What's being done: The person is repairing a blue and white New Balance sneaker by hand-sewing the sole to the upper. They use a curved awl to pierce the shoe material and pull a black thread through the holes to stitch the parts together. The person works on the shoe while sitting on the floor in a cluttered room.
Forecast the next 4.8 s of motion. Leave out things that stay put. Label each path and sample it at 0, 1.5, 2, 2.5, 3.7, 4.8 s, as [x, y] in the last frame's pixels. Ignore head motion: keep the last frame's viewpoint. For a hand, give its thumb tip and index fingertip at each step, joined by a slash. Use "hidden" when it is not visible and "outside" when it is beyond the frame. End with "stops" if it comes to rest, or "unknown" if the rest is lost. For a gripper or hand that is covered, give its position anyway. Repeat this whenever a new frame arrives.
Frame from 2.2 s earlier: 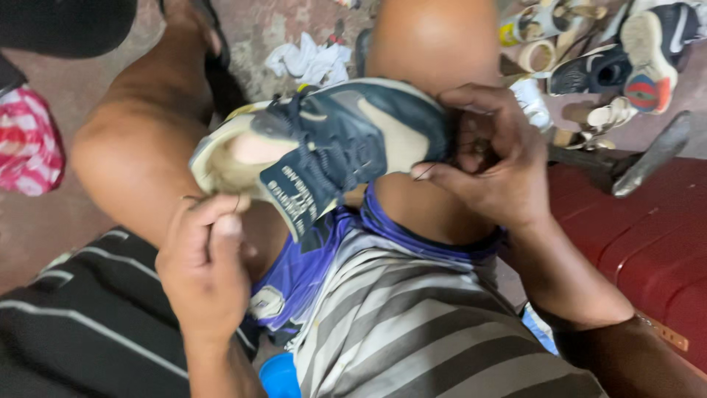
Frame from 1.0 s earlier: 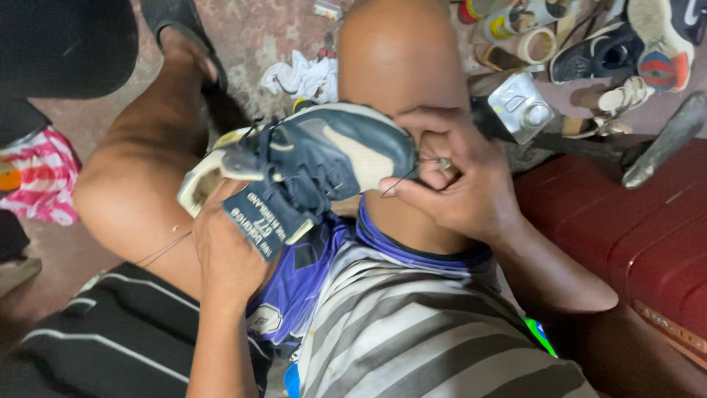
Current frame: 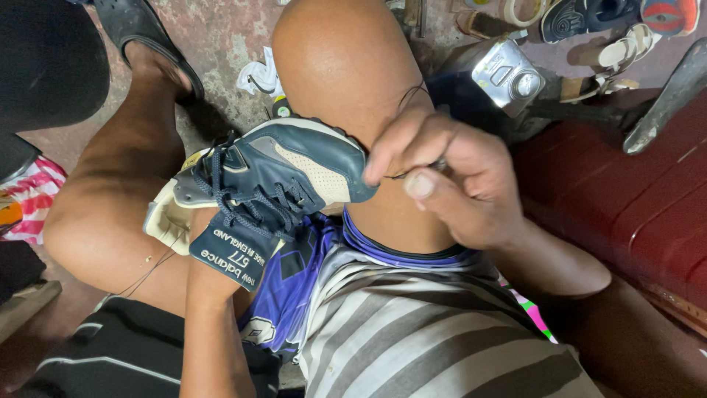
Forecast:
blue and white New Balance sneaker: [265, 180] [254, 194] [262, 202] [257, 206] [264, 200] [268, 197]
wooden-handled awl: [436, 166] [501, 115] [408, 186] [376, 209] [364, 236] [368, 225]
black thread: [407, 105] [402, 140] [403, 131] [406, 141] stops
left hand: [271, 212]/[255, 178] [224, 198]/[249, 147] [230, 193]/[262, 150] [231, 190]/[268, 153] [248, 173]/[280, 164] [250, 172]/[286, 159]
right hand: [401, 181]/[407, 189] [502, 86]/[475, 80] [400, 189]/[378, 171] [367, 213]/[341, 198] [350, 239]/[328, 232] [351, 240]/[334, 219]

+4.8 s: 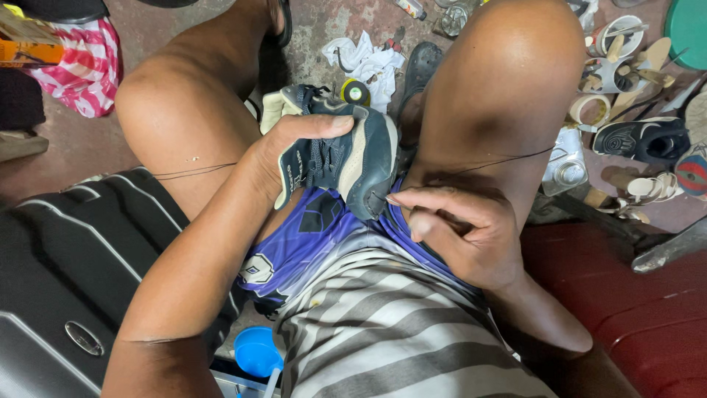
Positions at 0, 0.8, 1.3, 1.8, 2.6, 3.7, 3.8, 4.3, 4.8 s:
blue and white New Balance sneaker: [338, 150] [343, 145] [349, 145] [349, 148] [350, 149] [344, 138] [345, 136] [375, 154] [366, 140]
wooden-handled awl: [431, 212] [467, 226] [483, 218] [471, 230] [480, 213] hidden hidden [489, 187] [492, 175]
black thread: [492, 164] [468, 179] [482, 163] [469, 155] [469, 155] [468, 185] [478, 180] [525, 119] [474, 110]
left hand: [341, 120]/[368, 127] [345, 127]/[380, 125] [361, 125]/[388, 129] [361, 125]/[389, 128] [360, 127]/[386, 129] [347, 115]/[381, 119] [346, 111]/[383, 116] [345, 104]/[386, 109] [255, 117]/[299, 126]
right hand: [408, 218]/[402, 193] [459, 202]/[453, 208] [473, 216]/[466, 215] [451, 219]/[451, 206] [462, 211]/[454, 195] [652, 257]/[663, 211] [635, 242]/[657, 189] [434, 217]/[484, 115] [422, 207]/[447, 118]

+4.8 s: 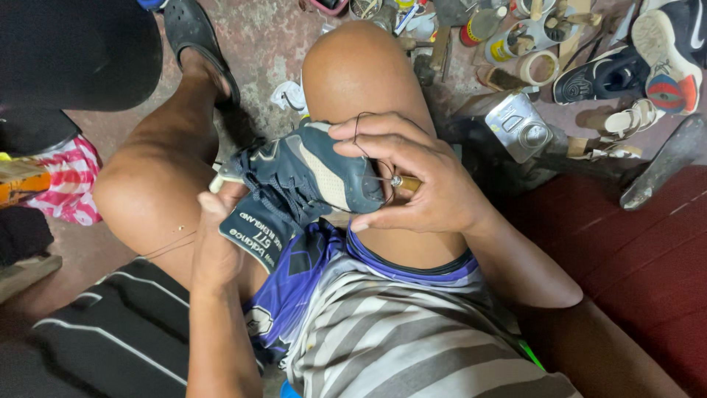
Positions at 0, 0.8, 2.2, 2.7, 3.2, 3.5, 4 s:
blue and white New Balance sneaker: [300, 179] [290, 190] [298, 184] [298, 181] [293, 179] [289, 176] [279, 168]
wooden-handled awl: [402, 181] [520, 149] [370, 217] [363, 218] [362, 218] [367, 209] [384, 195]
black thread: [362, 133] [404, 183] [391, 149] stops
left hand: [204, 189]/[256, 179] [295, 210]/[307, 170] [313, 201]/[320, 171] [321, 204]/[322, 171] [324, 205]/[321, 170] [331, 202]/[322, 167] [338, 201]/[331, 175]
right hand: [355, 226]/[341, 148] [489, 169]/[494, 160] [369, 221]/[346, 204] [376, 225]/[349, 208] [378, 229]/[358, 207] [387, 223]/[363, 200] [401, 210]/[381, 186]

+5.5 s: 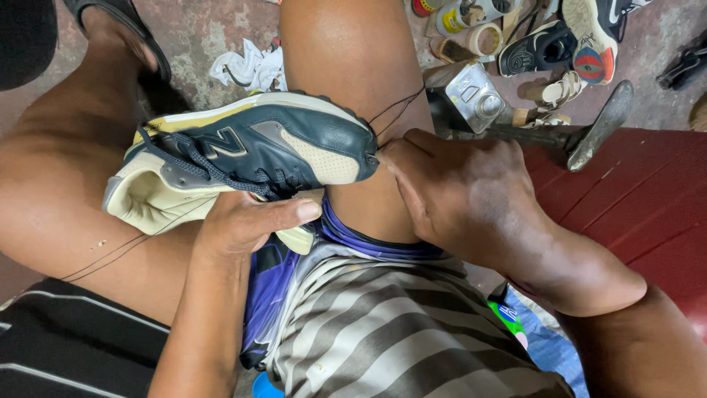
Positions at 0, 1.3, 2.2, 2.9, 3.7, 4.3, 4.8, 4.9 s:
blue and white New Balance sneaker: [245, 155] [313, 137] [289, 160] [232, 176] [253, 164] [262, 155] [258, 160] [258, 158]
wooden-handled awl: [382, 159] [428, 135] [438, 171] [447, 184] [447, 184] [447, 184] [436, 170] [421, 160]
black thread: [398, 111] [398, 111] [105, 286] [89, 307] [123, 275] [128, 256] [398, 103] [399, 102]
left hand: [310, 211]/[306, 147] [326, 153]/[320, 170] [239, 252]/[185, 234] [94, 305]/[69, 300] [266, 210]/[256, 191] [229, 201]/[229, 203] [259, 202]/[257, 183] [253, 202]/[252, 184]
right hand: [401, 170]/[392, 161] [423, 134]/[427, 138] [425, 166]/[425, 145] [324, 274]/[305, 217] [309, 231]/[280, 207] [300, 266]/[252, 227] [422, 180]/[410, 149] [429, 172]/[415, 152]

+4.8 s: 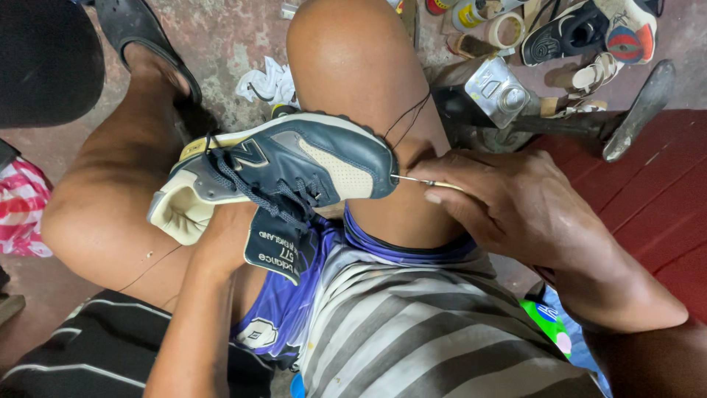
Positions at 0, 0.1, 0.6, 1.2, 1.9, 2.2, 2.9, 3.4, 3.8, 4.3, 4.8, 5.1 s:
blue and white New Balance sneaker: [278, 177] [278, 175] [273, 178] [274, 179] [266, 175] [270, 170] [271, 173] [292, 176] [293, 168] [301, 151] stops
wooden-handled awl: [442, 185] [426, 175] [395, 170] [392, 177] hidden hidden [413, 158] [427, 171] [428, 174] [430, 161] [422, 182] [465, 190]
black thread: [409, 116] [410, 115] [406, 121] [406, 123] [404, 115] [405, 111] [402, 112] [399, 118] [399, 118] [399, 118] [390, 119] [388, 183]
left hand: [281, 215]/[279, 197] [275, 215]/[275, 199] [273, 211]/[275, 197] [272, 207]/[275, 194] [267, 202]/[271, 190] [264, 201]/[268, 189] [265, 196]/[268, 186] [202, 218]/[209, 206] [403, 192]/[405, 161] [394, 173]/[394, 155] [394, 178]/[402, 156] [389, 183]/[392, 146]
right hand: [430, 194]/[417, 164] [437, 186]/[422, 166] [433, 180]/[413, 176] [436, 183]/[408, 178] [429, 187]/[427, 176] [402, 182]/[422, 161] [397, 174]/[456, 166] [431, 179]/[432, 165] [436, 175]/[424, 169] [429, 171]/[432, 163] [431, 184]/[425, 210] [478, 197]/[453, 212]

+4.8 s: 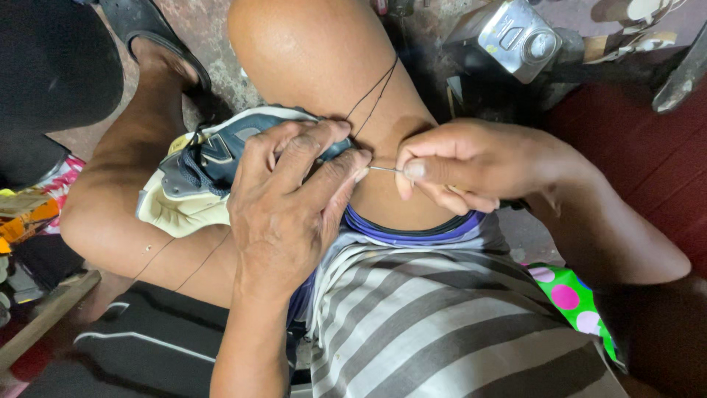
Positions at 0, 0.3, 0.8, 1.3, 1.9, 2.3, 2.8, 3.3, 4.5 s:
wooden-handled awl: [400, 170] [454, 173] [447, 164] [448, 153] [447, 154] [456, 150] [439, 166] [374, 143] hidden
black thread: [372, 97] [379, 167] [381, 159] [386, 148] [376, 147] [388, 137] [371, 130] [345, 110] [357, 124]
left hand: [359, 172]/[360, 150] [348, 181]/[340, 144] [366, 179]/[356, 151] [371, 163]/[369, 141] [398, 275]/[384, 260] [400, 244]/[375, 239] [379, 156]/[371, 136] [316, 149]/[307, 139] [288, 167]/[277, 134]
right hand: [414, 169]/[415, 196] [471, 179]/[449, 195] [458, 174]/[436, 177] [457, 166]/[443, 165] [455, 169]/[443, 162] [469, 166]/[453, 160] [446, 181]/[429, 169] [372, 158]/[360, 125] unknown

